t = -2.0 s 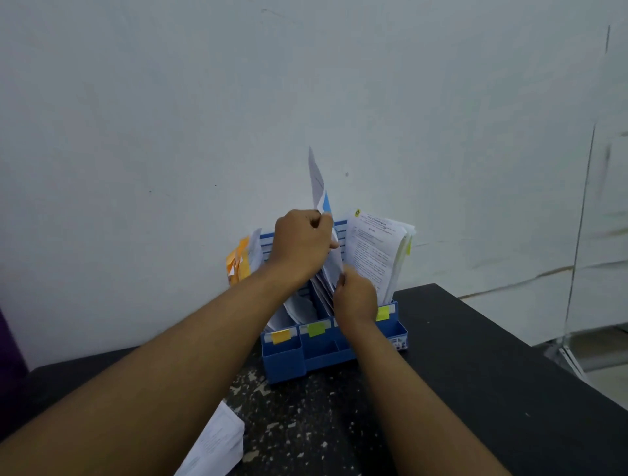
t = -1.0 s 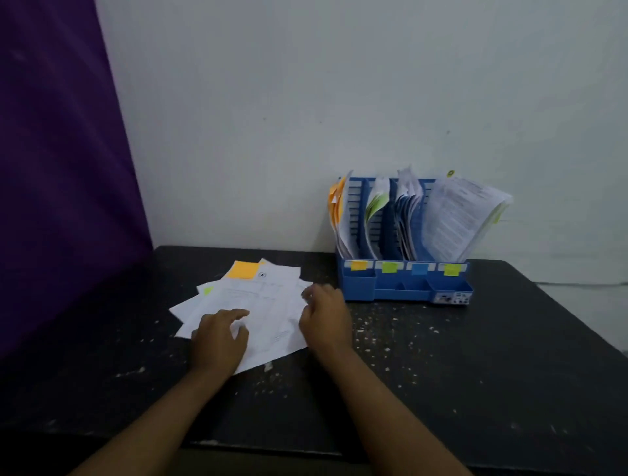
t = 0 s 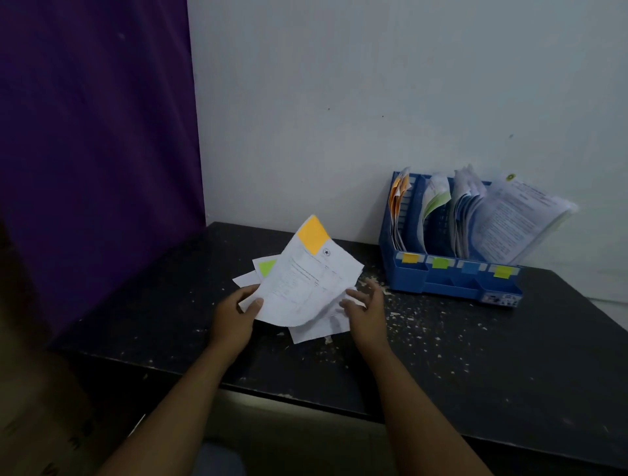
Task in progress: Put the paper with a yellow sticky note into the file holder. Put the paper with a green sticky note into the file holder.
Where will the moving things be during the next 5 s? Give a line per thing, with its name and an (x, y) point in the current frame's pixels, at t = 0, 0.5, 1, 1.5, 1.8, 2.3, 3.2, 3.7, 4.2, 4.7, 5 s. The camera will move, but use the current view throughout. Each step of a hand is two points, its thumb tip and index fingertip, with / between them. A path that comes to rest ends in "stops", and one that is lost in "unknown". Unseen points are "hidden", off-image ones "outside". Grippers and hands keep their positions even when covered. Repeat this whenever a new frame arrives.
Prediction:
paper with yellow sticky note and star emblem: (304, 277) (335, 300) (364, 280) (381, 270) (388, 289) (423, 243) (417, 171) (417, 171) (402, 206) hidden hidden
printed form with green sticky note: (319, 325) (319, 325) (319, 325) (319, 325) (319, 325) (319, 325) (319, 325) (319, 325) (319, 325) (319, 325) (307, 294)
left hand: (259, 300)/(262, 287) (291, 323)/(288, 310) (312, 250)/(316, 248) (322, 243)/(325, 240) (338, 245)/(337, 242) (382, 197)/(375, 234) (411, 142)/(410, 178) (414, 164)/(416, 181) (356, 243)/(356, 237) (299, 298)/(293, 284) (302, 317)/(277, 292)
right hand: (345, 302)/(365, 280) (374, 298)/(378, 281) (424, 270)/(424, 257) (447, 255)/(450, 241) (450, 259)/(455, 247) (408, 273)/(436, 251) (412, 239)/(411, 224) (404, 218)/(405, 209) (401, 245)/(403, 234) (354, 282)/(361, 262) (339, 304)/(360, 283)

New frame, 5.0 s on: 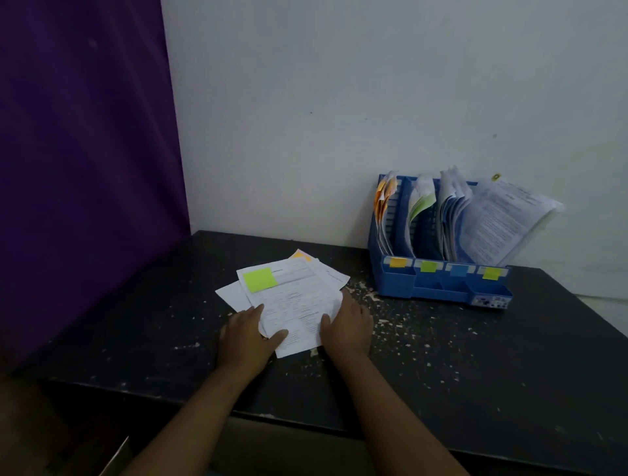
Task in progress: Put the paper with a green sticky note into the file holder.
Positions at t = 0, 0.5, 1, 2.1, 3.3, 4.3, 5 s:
printed form with green sticky note: (292, 304) (299, 311) (303, 316) (327, 287) (355, 200) (413, 267) (431, 220)
left hand: (286, 329)/(260, 303) (286, 347)/(266, 307) (284, 349)/(260, 305) (293, 311)/(270, 307) (292, 189)/(308, 203) (383, 180)/(374, 218) (428, 170)/(421, 202)
right hand: (326, 313)/(347, 290) (328, 323)/(351, 298) (354, 333)/(363, 300) (381, 304)/(380, 303) (423, 202)/(414, 203) (457, 277)/(498, 255) (410, 263)/(435, 240)

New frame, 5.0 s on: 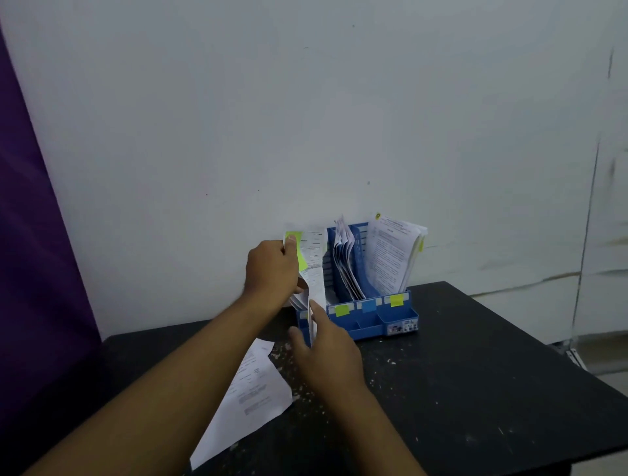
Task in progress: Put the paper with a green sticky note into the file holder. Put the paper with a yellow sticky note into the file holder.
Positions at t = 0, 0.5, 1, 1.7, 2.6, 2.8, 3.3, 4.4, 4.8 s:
printed form with green sticky note: (310, 275) (322, 262) (320, 242) (316, 242) (317, 263) hidden hidden hidden hidden
printed letter with green sticky note: (247, 398) (247, 398) (247, 398) (247, 398) (247, 398) (247, 398) (247, 398) (240, 396) (233, 359)
left hand: (287, 236)/(293, 262) (303, 233)/(305, 253) (301, 212)/(306, 233) (301, 242)/(301, 261) (262, 302)/(264, 297) (225, 371)/(223, 357) (214, 416)/(188, 396) (212, 432)/(182, 411) (171, 372)/(172, 376)
right hand: (291, 323)/(313, 293) (328, 311)/(328, 282) (331, 271)/(323, 263) (326, 294)/(318, 271) (314, 292)/(316, 279) (281, 340)/(279, 327) (264, 390)/(276, 357) (274, 403)/(282, 374) (277, 389)/(274, 374)

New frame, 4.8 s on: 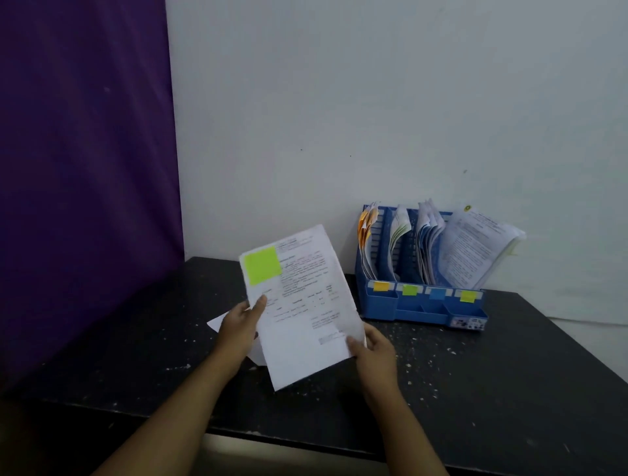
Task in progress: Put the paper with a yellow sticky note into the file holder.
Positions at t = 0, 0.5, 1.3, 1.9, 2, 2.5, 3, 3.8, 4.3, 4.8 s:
printed letter with green sticky note: (300, 304) (319, 308) (320, 279) (352, 319) (360, 300) (399, 255) (410, 239) (398, 223) (393, 242) hidden
left hand: (266, 297)/(261, 301) (283, 284)/(284, 277) (268, 250)/(273, 255) (326, 238)/(321, 266) (345, 234)/(348, 259) (409, 203)/(406, 228) (426, 193)/(421, 219) (415, 197)/(400, 213) (364, 255)/(372, 252) (268, 330)/(244, 314)
right hand: (350, 338)/(350, 326) (357, 288)/(356, 284) (370, 258)/(366, 251) (391, 296)/(417, 271) (379, 297)/(403, 277) (403, 297)/(411, 274) (420, 284)/(423, 264) (404, 263)/(408, 241) (398, 275)/(403, 259) (299, 330)/(316, 310)

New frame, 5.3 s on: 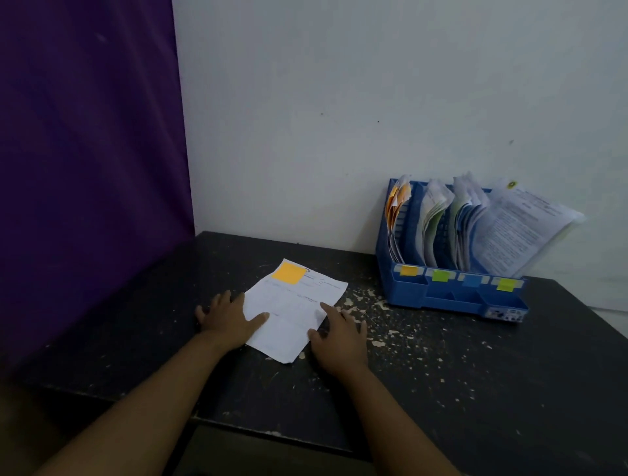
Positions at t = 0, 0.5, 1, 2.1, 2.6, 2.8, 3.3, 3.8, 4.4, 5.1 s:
table form with yellow sticky note: (289, 309) (301, 319) (310, 350) (396, 295) (398, 361) (436, 285) (439, 185) (431, 184) (419, 200) (407, 212)
left hand: (268, 309)/(241, 291) (285, 326)/(251, 298) (271, 308)/(275, 314) (311, 234)/(313, 230) (339, 273)/(322, 315) (371, 215)/(366, 262) (424, 139)/(425, 172) (423, 150)/(426, 172) (406, 201)/(408, 207) (394, 214)/(394, 218)
right hand: (311, 328)/(323, 301) (327, 317)/(353, 285) (358, 353)/(371, 298) (461, 248)/(461, 240) (407, 315)/(425, 302) (400, 316)/(425, 276) (417, 261)/(415, 234) (404, 243)/(401, 228) (400, 255)/(399, 243) (397, 254)/(395, 258)

